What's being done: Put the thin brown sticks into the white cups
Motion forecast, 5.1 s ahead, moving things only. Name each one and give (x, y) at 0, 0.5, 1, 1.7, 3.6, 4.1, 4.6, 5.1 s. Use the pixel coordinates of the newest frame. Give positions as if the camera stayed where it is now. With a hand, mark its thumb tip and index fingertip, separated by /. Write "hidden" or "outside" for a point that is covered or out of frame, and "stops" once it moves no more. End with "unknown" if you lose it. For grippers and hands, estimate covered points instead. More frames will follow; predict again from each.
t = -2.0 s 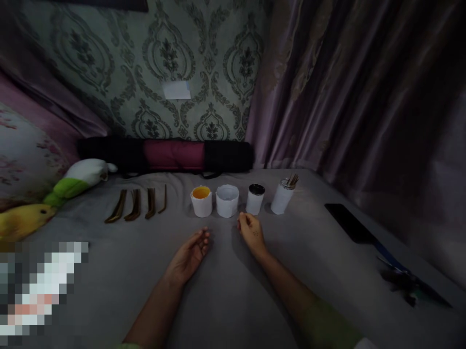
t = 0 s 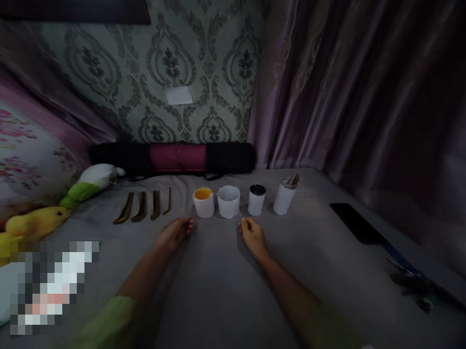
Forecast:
left hand: (191, 221)/(192, 218) (181, 211)/(180, 211) unknown

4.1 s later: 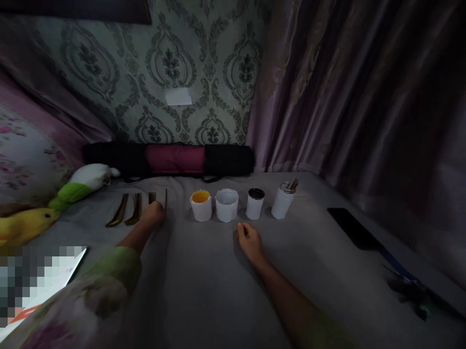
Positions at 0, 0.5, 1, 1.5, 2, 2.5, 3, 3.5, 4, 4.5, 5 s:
thin brown stick: (166, 200) (166, 200) (166, 200) (166, 200) (164, 199) (164, 199) (170, 205) (176, 213) (182, 218) (184, 221) (182, 214)

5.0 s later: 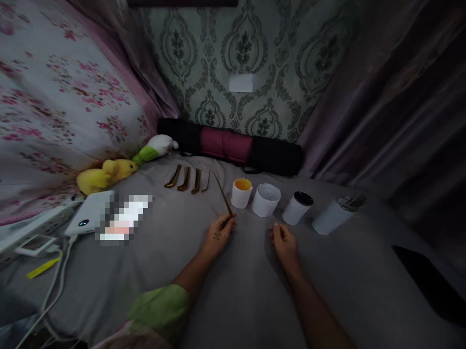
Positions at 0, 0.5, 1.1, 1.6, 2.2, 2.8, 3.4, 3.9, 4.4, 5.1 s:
thin brown stick: (224, 196) (239, 194) (265, 217) (271, 223) (267, 228) (274, 227) (278, 226) (271, 227) stops
left hand: (234, 220)/(236, 215) (232, 223)/(240, 217) (236, 232)/(244, 223) (241, 233)/(246, 226) (243, 236)/(248, 228) (240, 229)/(245, 226) (244, 227)/(246, 226) (247, 228)/(249, 228) stops
right hand: (276, 224)/(271, 231) (275, 224)/(271, 231) (275, 226)/(270, 230) (266, 230)/(265, 226) (268, 228)/(263, 226) (271, 227)/(267, 226) stops

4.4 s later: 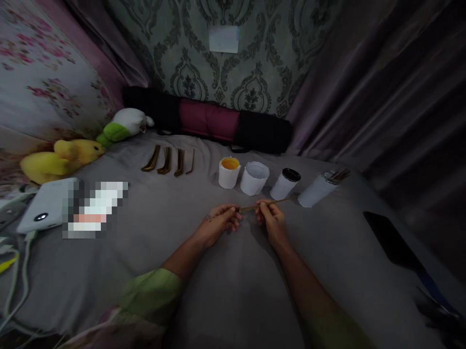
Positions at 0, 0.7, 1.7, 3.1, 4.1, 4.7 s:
thin brown stick: (261, 206) (259, 205) (259, 205) (266, 206) (370, 181) (395, 162)
right hand: (263, 203)/(258, 203) (263, 202)/(257, 202) (286, 199)/(276, 199) (302, 197)/(293, 198) outside/(438, 172) outside

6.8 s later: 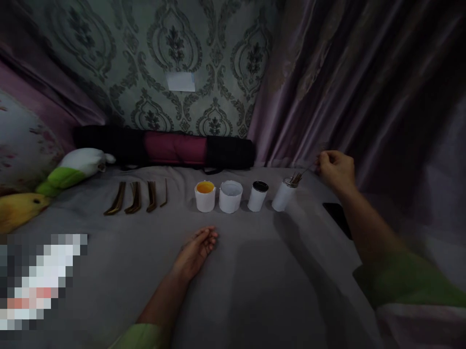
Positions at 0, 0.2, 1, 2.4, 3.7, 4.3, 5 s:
thin brown stick: hidden (302, 171) (297, 177) (294, 181) (293, 179) hidden hidden

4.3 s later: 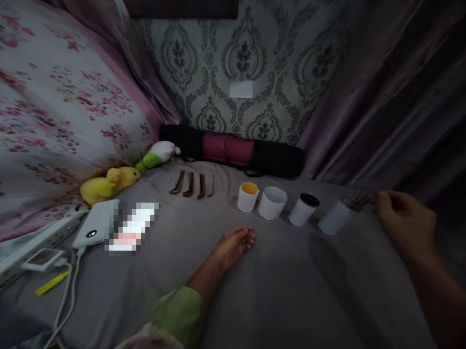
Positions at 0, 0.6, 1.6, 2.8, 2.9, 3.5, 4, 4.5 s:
left hand: (249, 230)/(252, 229) (249, 230)/(252, 229) (249, 229)/(252, 228) (219, 200)/(220, 199) (218, 198)/(219, 196) (214, 193)/(214, 191) stops
right hand: (381, 196)/(373, 195) (324, 214)/(317, 219) (280, 227)/(277, 237) stops

